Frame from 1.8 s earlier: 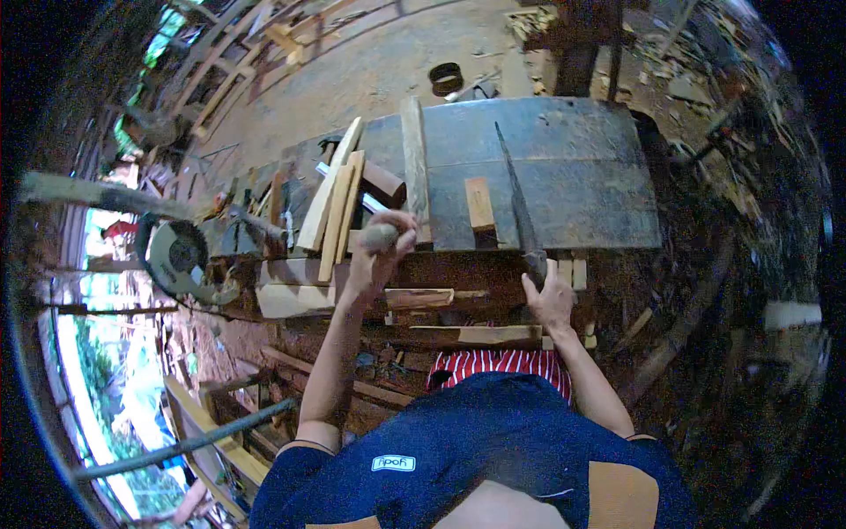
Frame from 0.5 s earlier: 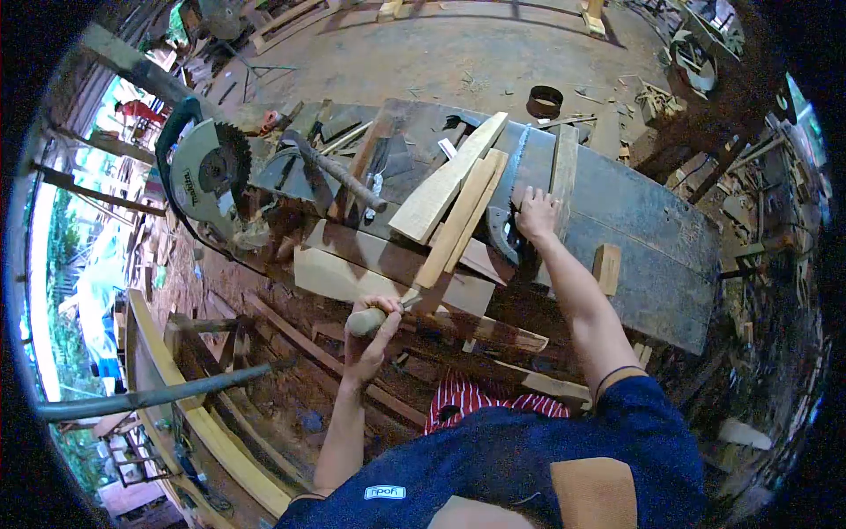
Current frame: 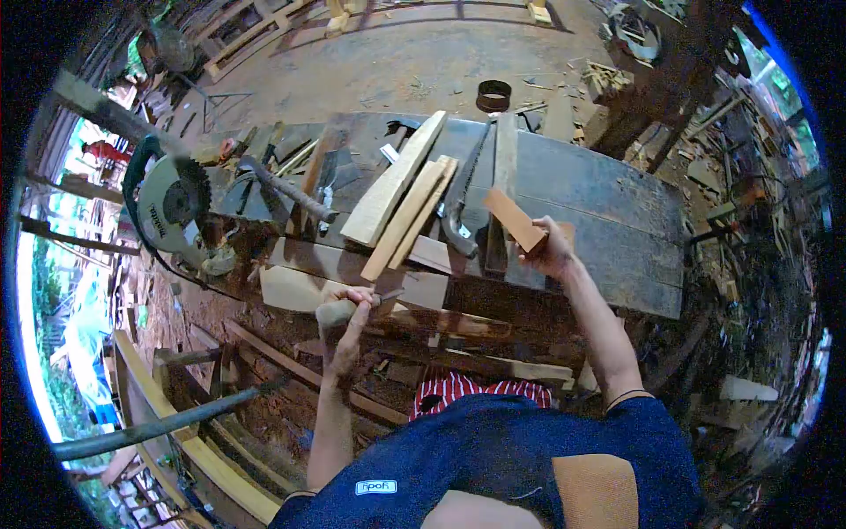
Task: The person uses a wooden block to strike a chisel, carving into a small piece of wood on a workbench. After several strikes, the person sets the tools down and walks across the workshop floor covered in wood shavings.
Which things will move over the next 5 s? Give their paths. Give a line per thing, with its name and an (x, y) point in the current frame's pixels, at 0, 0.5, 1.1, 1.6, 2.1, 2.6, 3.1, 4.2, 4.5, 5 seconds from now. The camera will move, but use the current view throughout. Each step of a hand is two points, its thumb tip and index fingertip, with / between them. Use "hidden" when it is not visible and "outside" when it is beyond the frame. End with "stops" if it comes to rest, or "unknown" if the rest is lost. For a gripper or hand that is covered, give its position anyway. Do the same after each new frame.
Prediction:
wood-handled chisel: (354, 307) (381, 321) (467, 287) (577, 297) (599, 283) (573, 211) (567, 216) (549, 209) (545, 207) (567, 248)
long dark wooden striking block: (516, 221) (510, 241) (564, 288) (679, 327) (669, 330) (667, 314) (648, 307) (706, 259) (700, 261) (691, 313)
small light wood block: (566, 234) (566, 234) (566, 234) (566, 234) (566, 234) (566, 234) (566, 234) (566, 234) (566, 234) (573, 254)
left hand: (366, 302)/(359, 297) (393, 316)/(386, 312) (496, 276)/(484, 253) (605, 298)/(594, 300) (607, 298)/(615, 287) (576, 180)/(570, 201) (575, 187)/(569, 195) (552, 215)/(561, 213) (567, 193)/(559, 211) (577, 268)/(555, 241)
right hand: (530, 221)/(513, 230) (521, 244)/(494, 240) (516, 314)/(537, 270) (590, 338)/(615, 292) (616, 318)/(622, 298) (620, 325)/(616, 325) (604, 318)/(602, 320) (615, 266)/(638, 222) (634, 273)/(658, 235) (631, 325)/(651, 307)

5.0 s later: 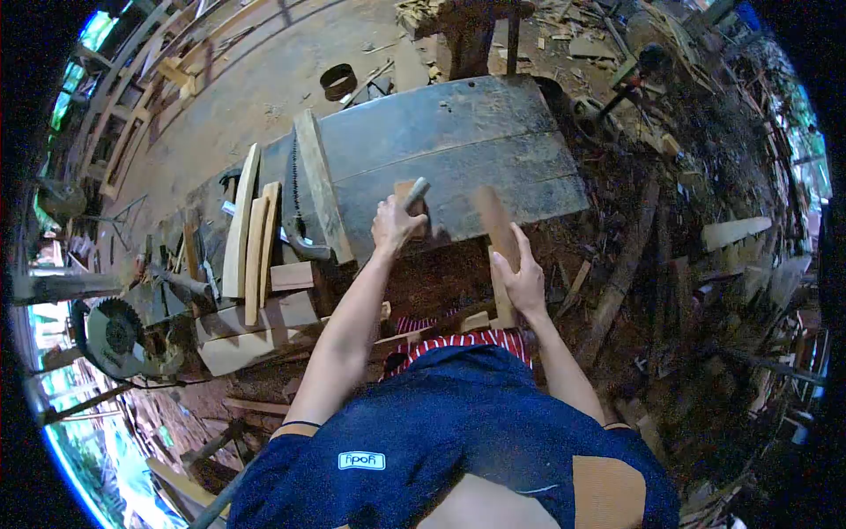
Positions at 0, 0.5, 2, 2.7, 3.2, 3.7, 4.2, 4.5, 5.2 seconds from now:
wood-handled chisel: (406, 204) (484, 241) (498, 171) (496, 179) (499, 180) (501, 182) (500, 183) (500, 187) (494, 232)
long dark wooden striking block: (498, 230) (571, 261) (580, 302) (580, 201) (570, 189) (570, 160) (547, 155) (526, 158) (583, 163)
small light wood block: (411, 208) (511, 222) (512, 203) (512, 203) (512, 203) (512, 203) (512, 203) (512, 203) (501, 199)
left hand: (425, 217)/(393, 203) (510, 254)/(494, 225) (503, 139)/(499, 160) (497, 151)/(496, 167) (507, 154)/(506, 174) (516, 161)/(515, 182) (513, 163)/(514, 178) (518, 169)/(516, 171) (515, 215)/(488, 187)
right hand: (494, 254)/(518, 221) (564, 279)/(583, 261) (571, 321)/(594, 303) (589, 221)/(588, 195) (579, 208)/(577, 180) (581, 194)/(580, 151) (564, 189)/(558, 142) (561, 191)/(545, 139) (593, 191)/(591, 155)

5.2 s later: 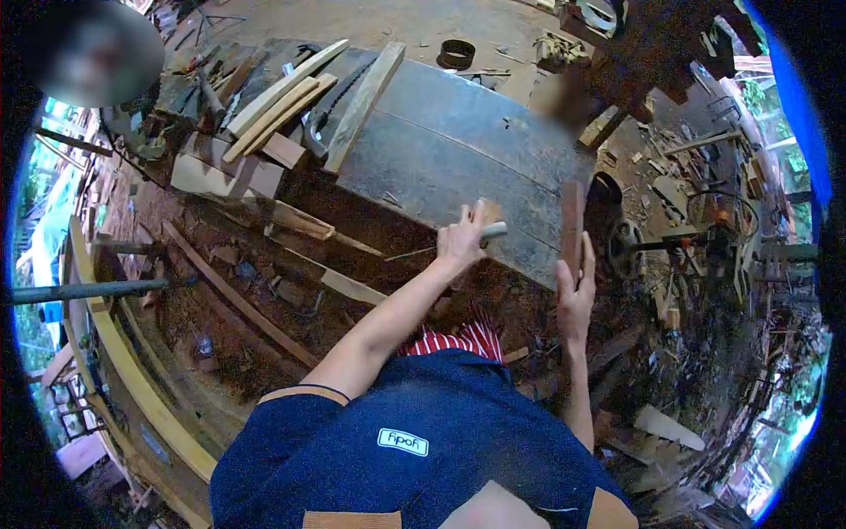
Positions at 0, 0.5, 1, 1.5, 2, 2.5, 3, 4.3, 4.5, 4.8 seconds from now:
wood-handled chisel: (459, 241) (446, 218) (459, 221) (459, 203) (458, 172) (460, 172) (465, 165) (450, 134) (456, 137) (459, 133)
long dark wooden striking block: (571, 233) (509, 194) (519, 156) (514, 157) (521, 153) (518, 154) (521, 142) (509, 55) (477, 89) (483, 76)
small light wood block: (485, 218) (466, 198) (481, 198) (476, 181) (474, 148) (476, 150) (499, 160) stops
left hand: (487, 242)/(483, 202) (456, 225)/(456, 192) (473, 220)/(462, 193) (471, 204)/(457, 177) (470, 171)/(456, 146) (475, 174)/(456, 149) (483, 154)/(463, 160) (457, 117)/(454, 128) (454, 124)/(457, 132) (463, 119)/(456, 127)
right hand: (561, 261)/(584, 233) (515, 219)/(521, 187) (526, 172)/(529, 144) (520, 175)/(525, 145) (529, 178)/(532, 142) (534, 170)/(527, 140) (534, 161)/(529, 131) (538, 81)/(525, 40) (515, 105)/(487, 75) (525, 105)/(500, 73)

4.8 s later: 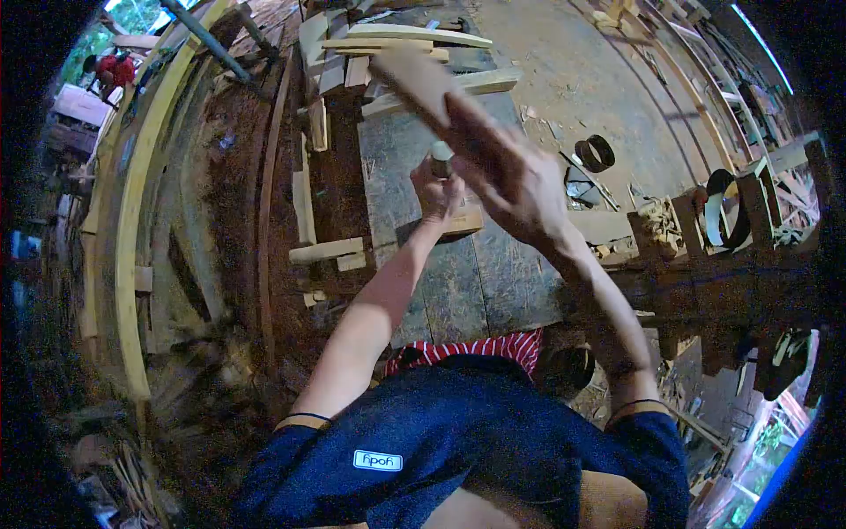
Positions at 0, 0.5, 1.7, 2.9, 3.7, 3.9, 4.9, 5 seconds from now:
wood-handled chisel: (442, 165) (443, 167) (450, 159) (461, 170) (459, 158) (469, 159) (414, 172) (404, 173)
long dark wooden striking block: (439, 110) (454, 121) (502, 120) (474, 128) (525, 227) (534, 180) (536, 179) (539, 215)
left hand: (454, 157)/(449, 161) (462, 155)/(456, 160) (464, 140)/(459, 150) (486, 153)/(473, 151) (480, 144)/(472, 161) (489, 146)/(479, 159) (419, 138)/(416, 150) (387, 148)/(384, 149)
right hand: (466, 171)/(462, 121) (469, 169)/(476, 119) (507, 157)/(518, 119) (491, 188)/(491, 141) (523, 246)/(534, 223) (535, 206)/(547, 174) (534, 210)/(549, 179) (536, 237)/(547, 210)

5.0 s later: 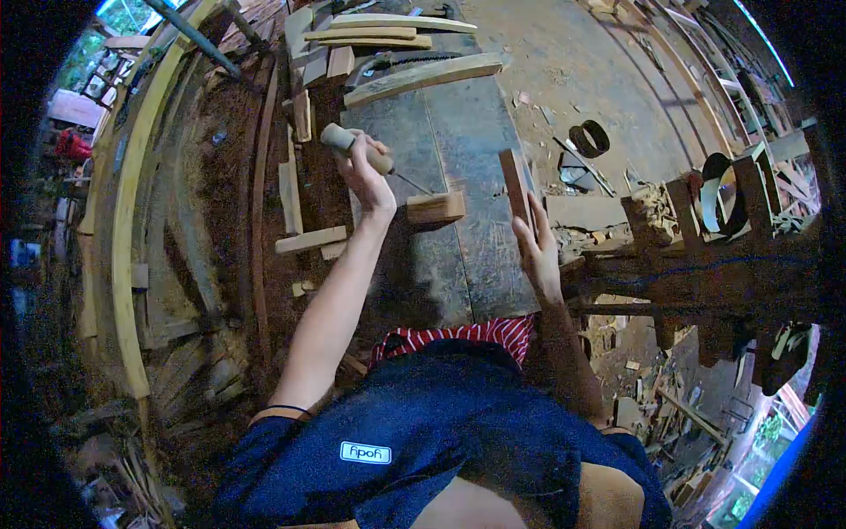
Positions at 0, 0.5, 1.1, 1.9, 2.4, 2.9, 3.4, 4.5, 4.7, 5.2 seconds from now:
wood-handled chisel: (377, 160) (379, 196) (396, 234) (409, 230) (382, 184) (403, 187) (403, 192) (384, 174) (399, 168) (410, 175)
long dark wooden striking block: (520, 198) (503, 233) (445, 199) (366, 255) (489, 201) (496, 218) (460, 170) (480, 176) (517, 200) (507, 210)
left hand: (358, 135)/(357, 136) (394, 185)/(382, 181) (424, 224)/(415, 222) (436, 214)/(423, 213) (409, 171)/(403, 175) (431, 176)/(422, 181) (427, 180)/(420, 181) (406, 156)/(403, 167) (421, 153)/(414, 162) (443, 162)/(429, 173)
right hand: (516, 221)/(529, 193) (501, 255)/(514, 229) (455, 266)/(468, 213) (413, 290)/(376, 266) (482, 233)/(506, 198) (490, 245)/(512, 213) (460, 215)/(484, 164) (475, 221)/(500, 171) (510, 231)/(529, 197) (504, 242)/(523, 205)

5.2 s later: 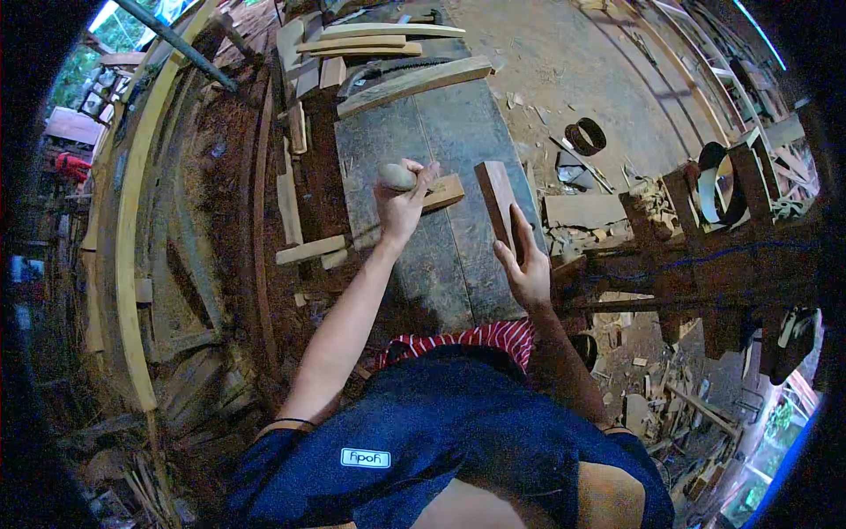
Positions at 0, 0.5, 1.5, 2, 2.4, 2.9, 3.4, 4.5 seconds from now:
wood-handled chisel: (403, 181) (410, 182) (398, 176) (392, 173) (417, 170) (422, 174) (424, 172) hidden
long dark wooden striking block: (501, 212) (475, 173) (420, 176) (480, 174) (501, 184) (488, 164) (475, 139) (427, 167)
left hand: (434, 167)/(422, 179) (440, 169)/(428, 179) (447, 181)/(446, 174) (422, 160)/(411, 168) (444, 156)/(432, 168) (449, 159)/(442, 170) (455, 164)/(443, 173) (452, 184)/(450, 177)
right hand: (499, 243)/(517, 206) (475, 216)/(496, 170) (444, 238)/(436, 178) (478, 223)/(501, 172) (493, 225)/(522, 178) (487, 209)/(511, 159) (477, 195)/(502, 136) (452, 228)/(450, 167)

